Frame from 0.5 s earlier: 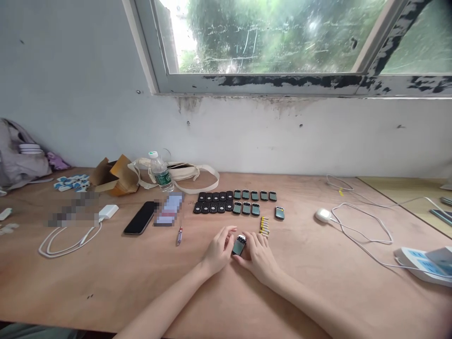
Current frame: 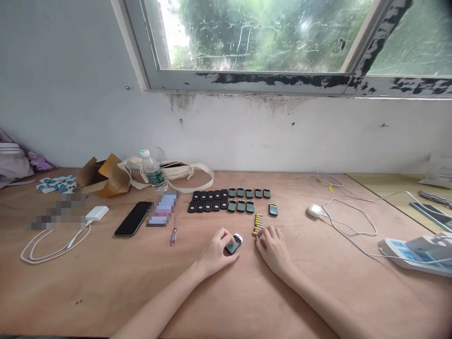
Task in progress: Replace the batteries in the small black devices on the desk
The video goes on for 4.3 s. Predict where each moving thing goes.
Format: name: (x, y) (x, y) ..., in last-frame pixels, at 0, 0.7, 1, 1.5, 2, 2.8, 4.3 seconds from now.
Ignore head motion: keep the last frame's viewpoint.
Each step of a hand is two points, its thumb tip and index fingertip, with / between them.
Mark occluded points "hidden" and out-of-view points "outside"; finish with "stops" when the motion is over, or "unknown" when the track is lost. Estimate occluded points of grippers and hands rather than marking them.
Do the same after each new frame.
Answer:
small black device with screen: (234, 244) (239, 244) (239, 244) (238, 244) (237, 243) (239, 244) (266, 205)
yellow and silver battery: (256, 234) (247, 237) (245, 243) (242, 243) (241, 243) (243, 243) hidden
left hand: (237, 254)/(234, 246) (236, 251)/(239, 248) (236, 251)/(239, 248) (236, 251)/(240, 249) (236, 250)/(239, 248) (237, 251)/(239, 245) (228, 233)/(235, 232)
right hand: (260, 236)/(259, 237) (251, 238)/(250, 237) (247, 241)/(243, 240) (242, 234)/(241, 241) (240, 235)/(238, 241) (243, 253)/(241, 232) (260, 207)/(262, 198)

